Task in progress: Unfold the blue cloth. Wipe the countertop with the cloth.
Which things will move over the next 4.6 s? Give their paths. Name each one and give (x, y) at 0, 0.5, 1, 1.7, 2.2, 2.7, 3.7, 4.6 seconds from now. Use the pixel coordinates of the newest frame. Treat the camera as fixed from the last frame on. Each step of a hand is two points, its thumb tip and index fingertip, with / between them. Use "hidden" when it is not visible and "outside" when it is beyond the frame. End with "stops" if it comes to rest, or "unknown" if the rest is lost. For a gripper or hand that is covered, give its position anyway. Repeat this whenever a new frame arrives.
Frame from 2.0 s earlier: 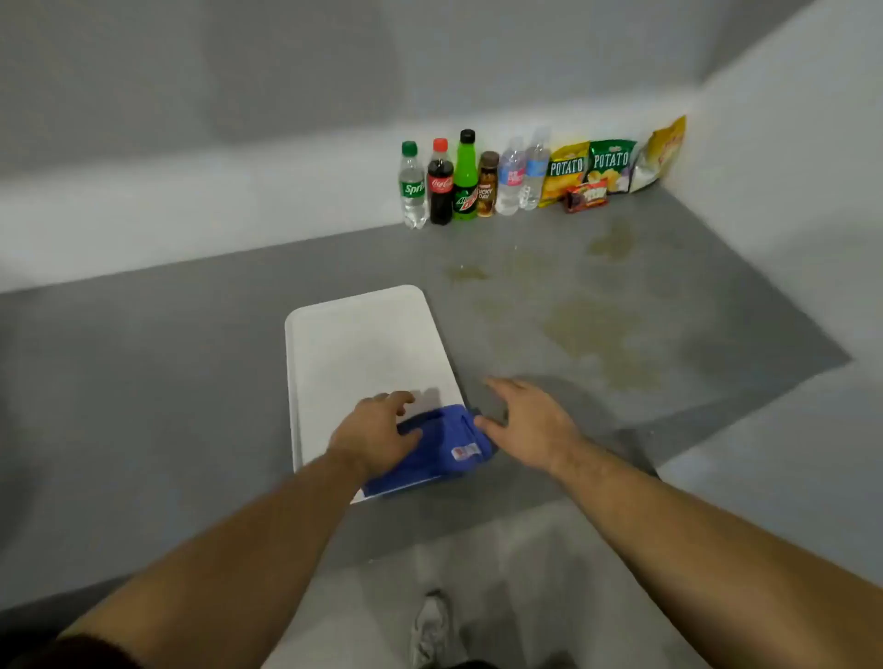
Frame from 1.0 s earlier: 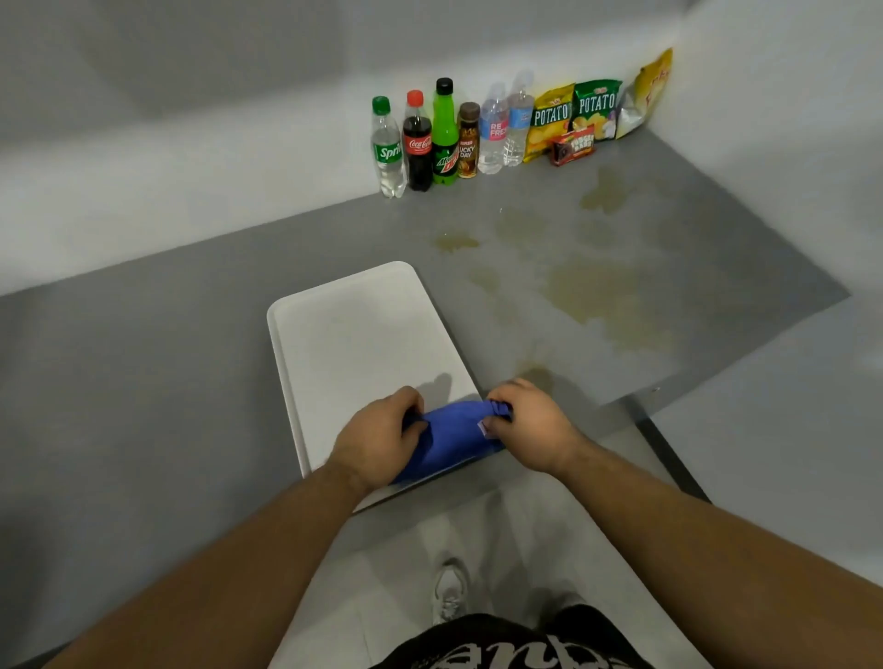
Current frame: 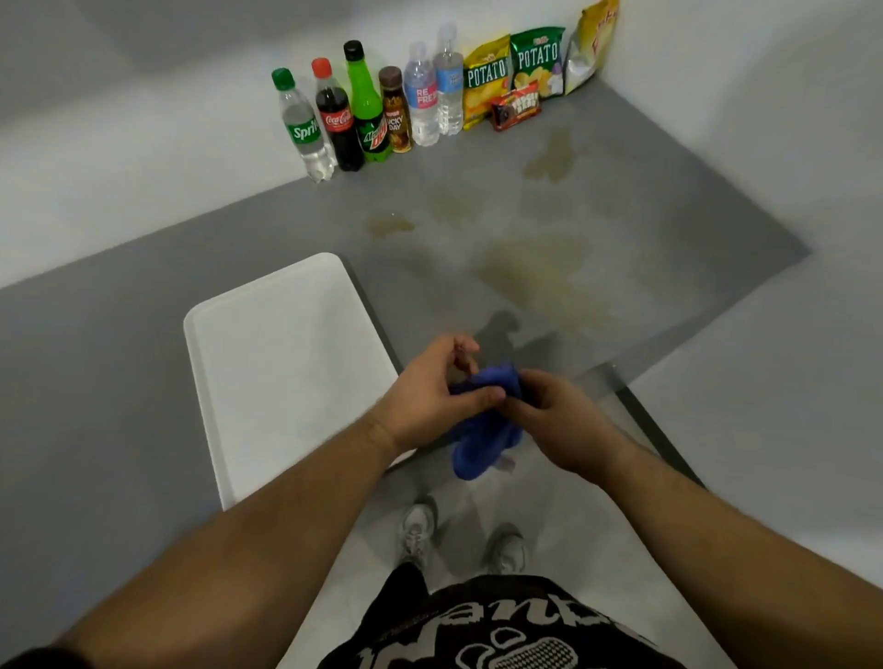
blue cloth: (486, 421) (472, 384) (451, 381) (466, 371) (496, 366) (492, 369) (464, 326) (472, 327)
left hand: (502, 389)/(486, 356) (424, 379)/(425, 368) (408, 364)/(399, 343) (393, 360)/(386, 341) (394, 361)/(387, 341) (396, 352)/(386, 332) (380, 327)/(383, 309) (381, 326)/(382, 304)
right hand: (491, 393)/(488, 391) (513, 338)/(523, 356) (465, 350)/(475, 324) (422, 370)/(445, 327) (461, 375)/(466, 332) (441, 380)/(466, 334) (421, 321)/(430, 289) (425, 322)/(443, 291)

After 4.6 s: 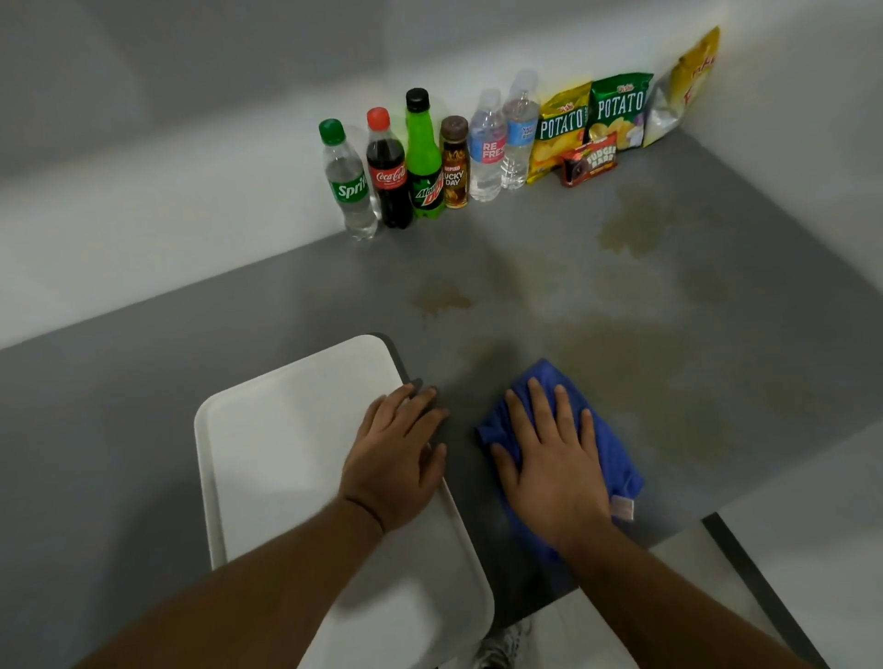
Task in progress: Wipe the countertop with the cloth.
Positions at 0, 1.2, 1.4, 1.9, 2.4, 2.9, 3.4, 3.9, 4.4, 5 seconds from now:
blue cloth: (557, 455) (510, 386) (498, 418) (489, 390) (492, 362) (466, 339) (451, 324) (440, 316) (431, 307) (430, 301)
left hand: (438, 441)/(439, 408) (413, 371)/(403, 346) (405, 369)/(401, 346) (398, 360)/(393, 334) (385, 341)/(372, 312) (385, 341)/(370, 314) (383, 342)/(372, 316) (379, 349)/(372, 316) stops
right hand: (497, 443)/(513, 395) (466, 370)/(479, 331) (441, 409)/(460, 366) (439, 395)/(446, 348) (440, 366)/(454, 324) (424, 336)/(429, 300) (412, 318)/(407, 285) (401, 307)/(399, 279) (392, 304)/(390, 277) (392, 298)/(387, 268)

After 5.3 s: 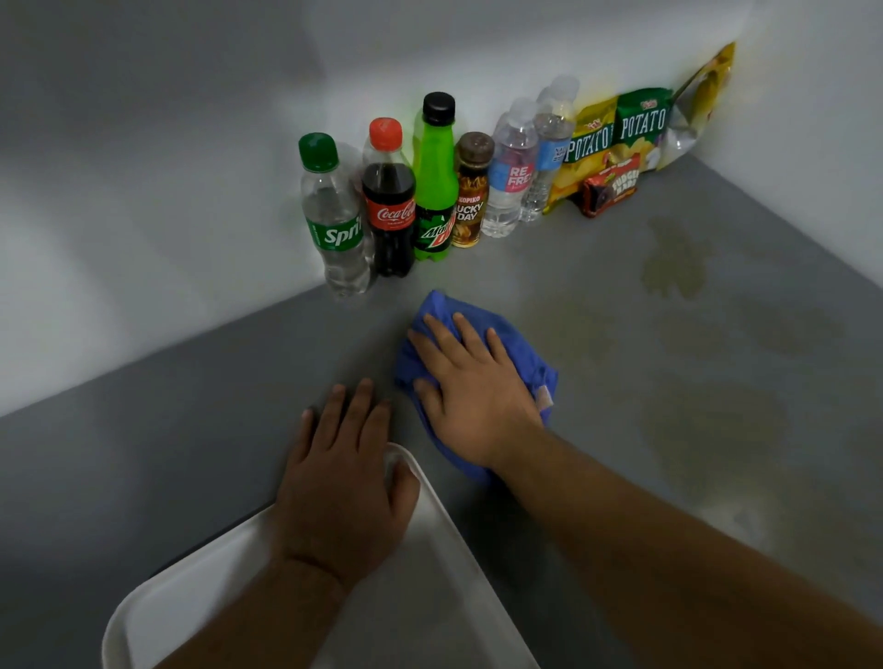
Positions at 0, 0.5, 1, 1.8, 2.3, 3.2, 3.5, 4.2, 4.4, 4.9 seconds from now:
blue cloth: (473, 382) (512, 382) (532, 375) (590, 419) (572, 429) (626, 449) (700, 457) (736, 490) (788, 558) (828, 560)
left hand: (402, 465)/(379, 412) (402, 464)/(383, 412) (407, 466)/(386, 415) (418, 469)/(394, 415) (419, 468)/(392, 417) (520, 440)/(487, 394) (565, 475)/(537, 419) (583, 472)/(545, 415) (588, 469)/(545, 414) (667, 475)/(640, 418)
right hand: (419, 376)/(417, 331) (452, 375)/(458, 325) (471, 367)/(481, 316) (539, 415)/(524, 361) (517, 433)/(505, 375) (566, 443)/(562, 385) (642, 440)/(638, 385) (671, 468)/(676, 408) (716, 562)/(706, 478) (758, 547)/(732, 477)

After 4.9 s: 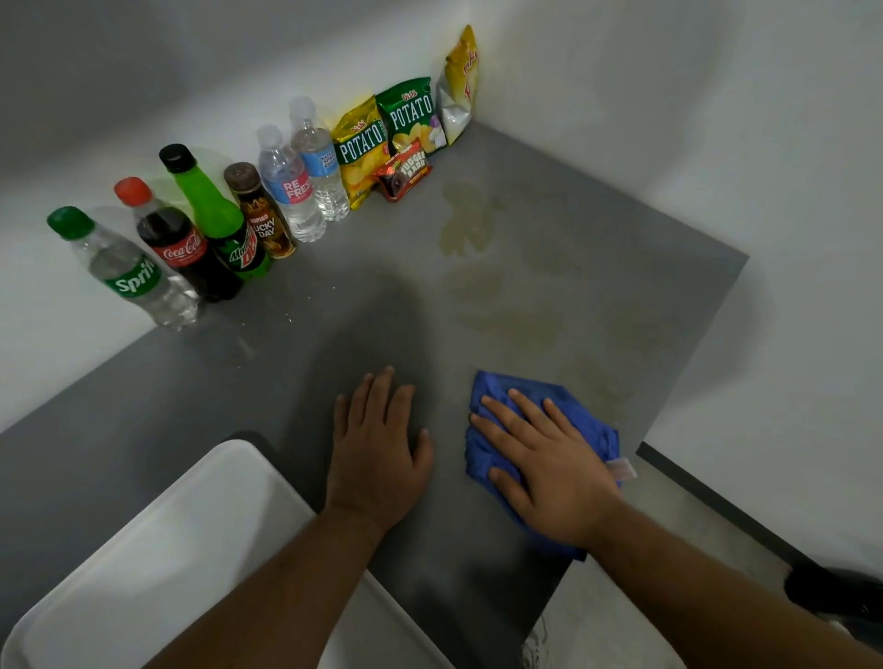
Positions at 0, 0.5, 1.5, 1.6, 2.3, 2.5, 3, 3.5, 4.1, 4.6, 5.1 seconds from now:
blue cloth: (541, 455) (563, 468) (574, 438) (594, 429) (604, 372) (578, 358) (573, 339) (571, 322) (538, 309) (540, 311) (523, 312)
left hand: (419, 432)/(404, 391) (424, 433)/(411, 393) (444, 407)/(427, 370) (447, 399)/(429, 366) (454, 389)/(434, 355) (454, 388)/(434, 353) (456, 386)/(435, 352) (454, 389)/(435, 354) (426, 349)/(407, 319) (411, 342)/(394, 314) (411, 343)/(395, 313)
right hand: (491, 464)/(478, 415) (512, 481)/(500, 428) (518, 451)/(514, 395) (546, 452)/(543, 389) (552, 393)/(550, 334) (515, 356)/(531, 308) (517, 340)/(525, 296) (523, 323)/(520, 286) (493, 315)/(489, 278) (497, 322)/(495, 280) (489, 336)/(476, 296)

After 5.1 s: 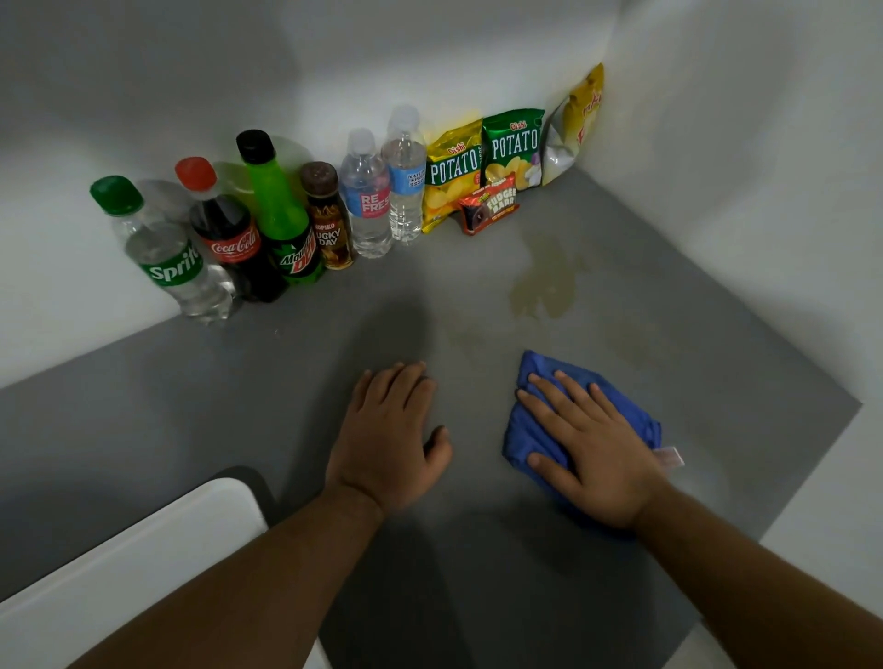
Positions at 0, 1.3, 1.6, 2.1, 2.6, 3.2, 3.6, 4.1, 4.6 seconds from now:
blue cloth: (582, 433) (540, 360) (508, 379) (488, 358) (472, 335) (444, 327) (443, 316) (480, 312) (515, 328)
left hand: (438, 432)/(427, 388) (373, 375)/(360, 344) (371, 373)/(358, 346) (371, 374)/(358, 345) (372, 374)/(359, 344) (371, 377)/(358, 343) (370, 380)/(351, 349) (372, 378)/(357, 343) (372, 377)/(358, 343)
right hand: (534, 450)/(527, 392) (487, 346)/(500, 306) (461, 392)/(454, 345) (437, 361)/(437, 316) (418, 325)/(428, 286) (391, 329)/(391, 288) (396, 311)/(389, 275) (435, 307)/(431, 271) (464, 328)/(470, 285)

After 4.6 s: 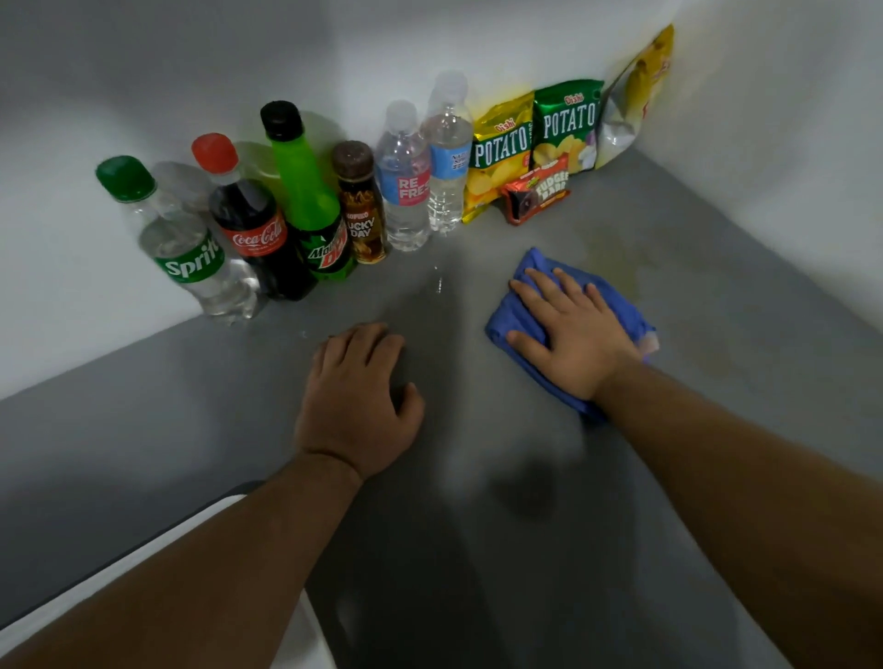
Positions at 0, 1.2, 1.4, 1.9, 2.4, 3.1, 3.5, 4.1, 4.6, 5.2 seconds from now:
blue cloth: (570, 331) (720, 475) (719, 587) (754, 609) (792, 565) (852, 583) (823, 565) (831, 555) (862, 548) outside
left hand: (409, 386)/(392, 347) (571, 500)/(569, 439) (589, 560)/(578, 494) (590, 585)/(575, 518) (611, 543)/(585, 486) (680, 530)/(656, 473) (676, 527)/(651, 470) (656, 528)/(643, 469) (655, 539)/(643, 481) (657, 515)/(626, 466)
right hand: (511, 330)/(517, 281) (658, 459)/(654, 397) (644, 593)/(636, 507) (676, 599)/(675, 514) (720, 555)/(710, 482) (793, 602)/(756, 519) (752, 577)/(728, 495) (763, 570)/(740, 491) (790, 557)/(770, 478) (852, 537)/(815, 458)

